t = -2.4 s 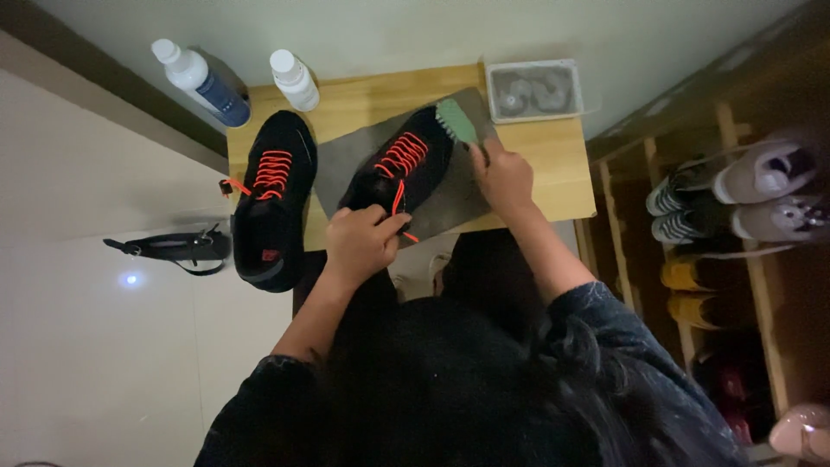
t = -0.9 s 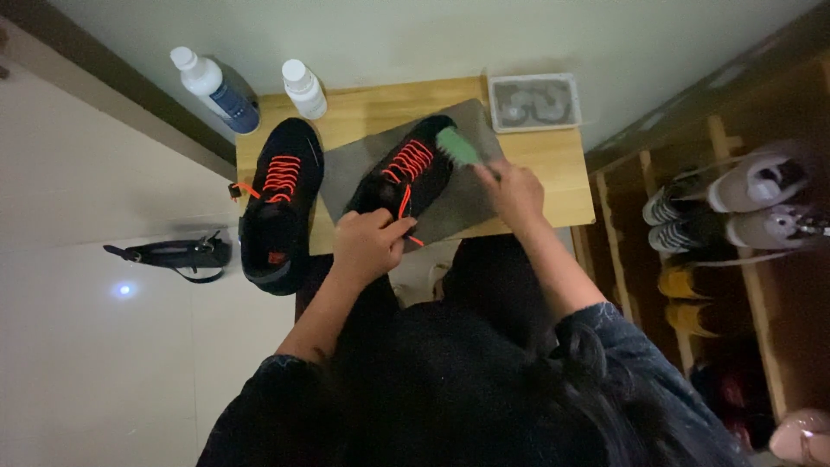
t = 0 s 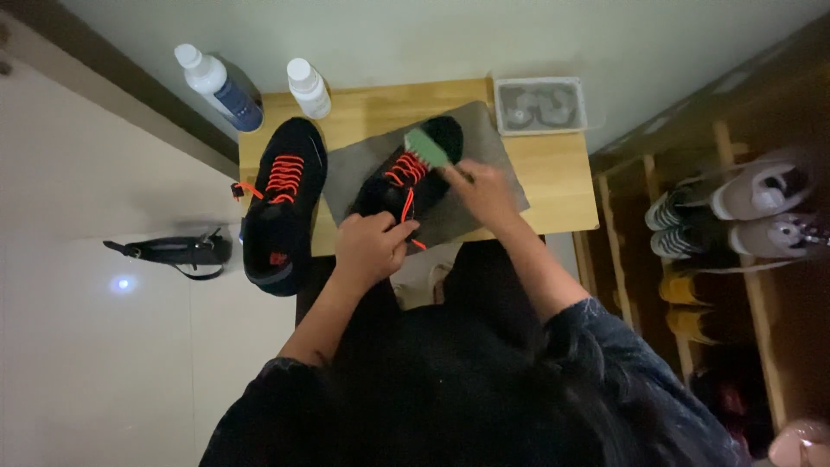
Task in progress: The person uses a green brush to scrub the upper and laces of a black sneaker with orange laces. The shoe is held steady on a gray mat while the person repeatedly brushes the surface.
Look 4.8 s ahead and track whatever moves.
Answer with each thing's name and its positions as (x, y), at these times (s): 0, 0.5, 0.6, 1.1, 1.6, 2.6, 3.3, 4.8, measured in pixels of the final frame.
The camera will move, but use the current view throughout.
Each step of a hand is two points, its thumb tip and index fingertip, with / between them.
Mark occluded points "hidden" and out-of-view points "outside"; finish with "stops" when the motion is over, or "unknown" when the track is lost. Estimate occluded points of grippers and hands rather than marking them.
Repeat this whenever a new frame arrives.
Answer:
green scrub brush: (434, 154) (457, 153) (447, 169) (458, 160) (467, 154) (453, 168) (469, 154) (468, 148)
right hand: (449, 169)/(453, 175) (470, 171)/(481, 180) (460, 184)/(470, 192) (470, 180)/(485, 192) (477, 172)/(495, 182) (464, 186)/(480, 192) (475, 176)/(490, 184) (478, 167)/(487, 182)

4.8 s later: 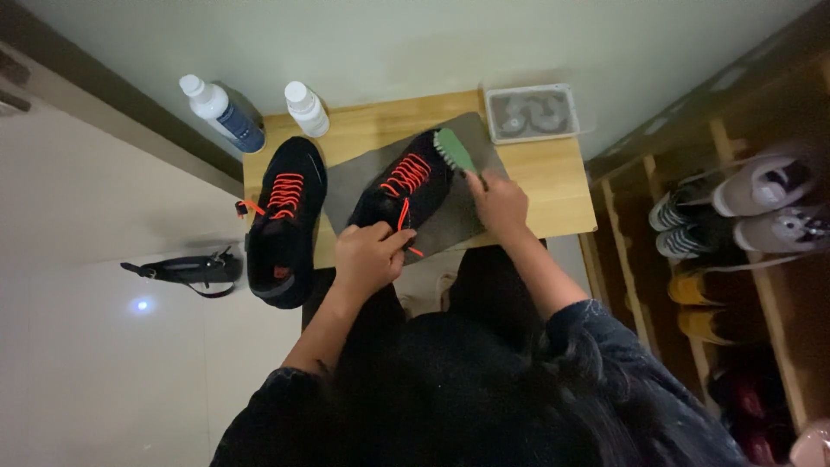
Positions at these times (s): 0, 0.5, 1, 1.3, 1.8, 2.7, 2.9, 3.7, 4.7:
green scrub brush: (460, 157) (455, 167) (445, 169) (450, 166) (449, 161) (446, 171) (447, 167) (453, 163) (457, 156)
right hand: (470, 175)/(481, 189) (464, 186)/(481, 194) (457, 187)/(474, 193) (460, 184)/(474, 193) (463, 181)/(474, 187) (457, 189)/(472, 194) (460, 186)/(469, 195) (464, 180)/(475, 188) (465, 176)/(479, 183)

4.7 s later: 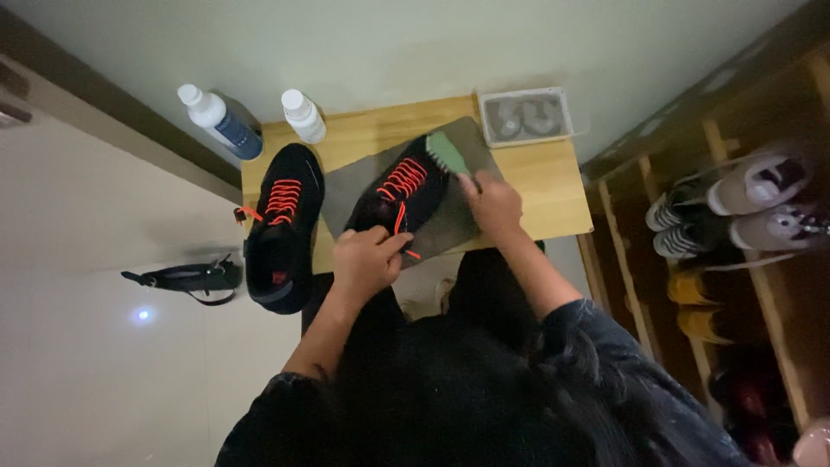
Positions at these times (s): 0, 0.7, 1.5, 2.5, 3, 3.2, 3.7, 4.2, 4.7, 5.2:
green scrub brush: (454, 161) (436, 176) (456, 161) (457, 166) (458, 154) (447, 159) (446, 156) (442, 156) (453, 152) (444, 154)
right hand: (462, 180)/(477, 187) (451, 195)/(460, 199) (465, 181)/(479, 192) (466, 186)/(481, 197) (469, 167)/(480, 180) (460, 172)/(470, 183) (459, 168)/(469, 175) (452, 167)/(466, 175) (468, 168)/(479, 173) (457, 168)/(465, 177)

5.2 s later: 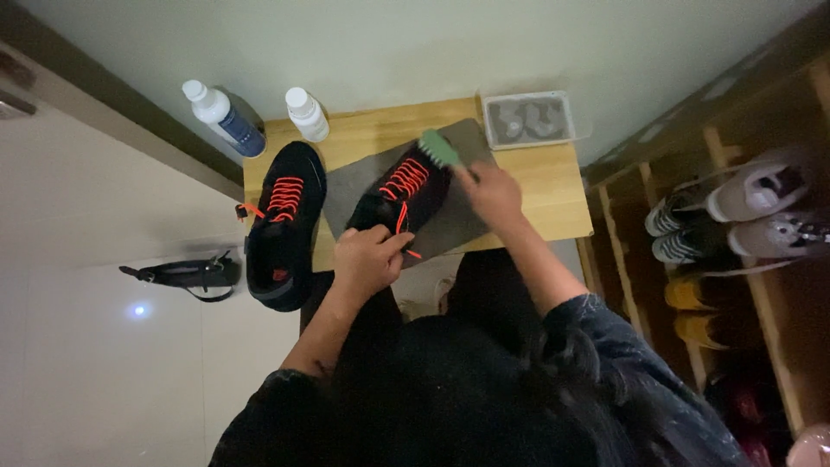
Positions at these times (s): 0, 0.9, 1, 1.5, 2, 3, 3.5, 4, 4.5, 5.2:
green scrub brush: (447, 156) (432, 173) (444, 166) (422, 184) (422, 182) (434, 174) (423, 181) (416, 189) (440, 174) (429, 177)
right hand: (460, 169)/(468, 179) (444, 184)/(454, 196) (455, 175)/(469, 193) (433, 193)/(446, 211) (435, 196)/(446, 210) (447, 186)/(459, 203) (438, 192)/(451, 209) (430, 201)/(440, 217) (452, 184)/(461, 204) (442, 193)/(449, 208)

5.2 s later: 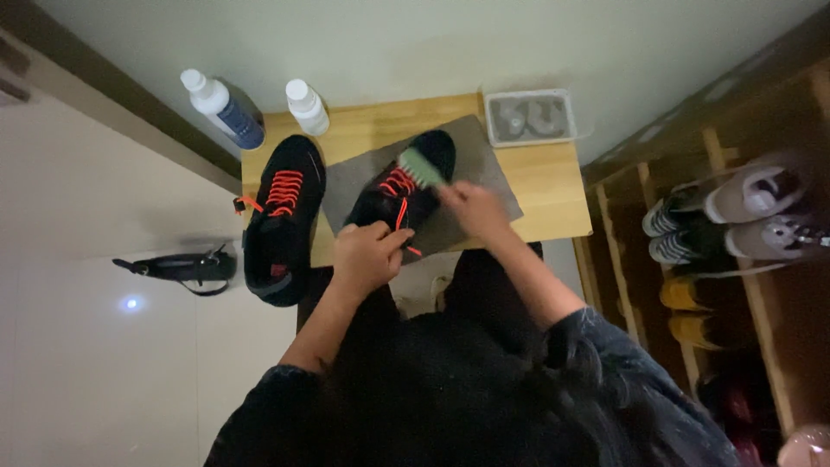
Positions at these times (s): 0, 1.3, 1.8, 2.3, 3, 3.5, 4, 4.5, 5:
green scrub brush: (429, 174) (436, 177) (409, 185) (395, 180) (419, 164) (406, 183) (426, 171) (450, 182) (437, 196)
right hand: (442, 191)/(449, 206) (448, 193)/(457, 209) (419, 196)/(433, 197) (409, 193)/(429, 200) (431, 177)/(444, 188) (424, 201)/(435, 210) (439, 194)/(447, 206) (461, 203)/(471, 214) (452, 219)/(459, 230)

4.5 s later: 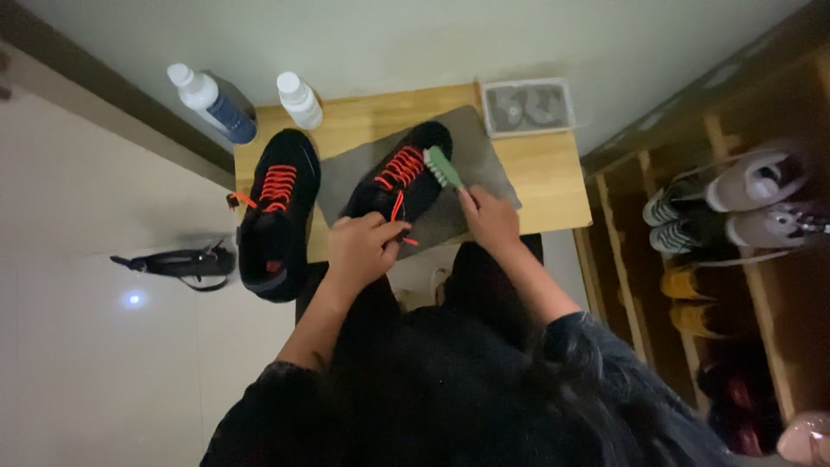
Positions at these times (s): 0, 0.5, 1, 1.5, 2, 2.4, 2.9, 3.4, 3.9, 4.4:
green scrub brush: (447, 174) (434, 188) (417, 204) (427, 202) (447, 201) (441, 210) (448, 201) (448, 193) (436, 202) (426, 202)
left hand: (395, 238)/(405, 228) (395, 234)/(402, 228) (392, 235)/(402, 227) (393, 236)/(404, 231) (376, 173)/(373, 150) (364, 155)/(346, 141) (369, 220)/(379, 197) (371, 227)/(371, 204) (376, 225)/(386, 208) (406, 229)/(382, 200)
right hand: (459, 194)/(469, 205) (450, 211)/(457, 222) (432, 227)/(447, 239) (442, 224)/(456, 237) (462, 220)/(468, 234) (459, 228)/(464, 242) (464, 217)/(462, 229) (468, 211)/(466, 220) (451, 222)/(460, 229) (443, 221)/(453, 228)

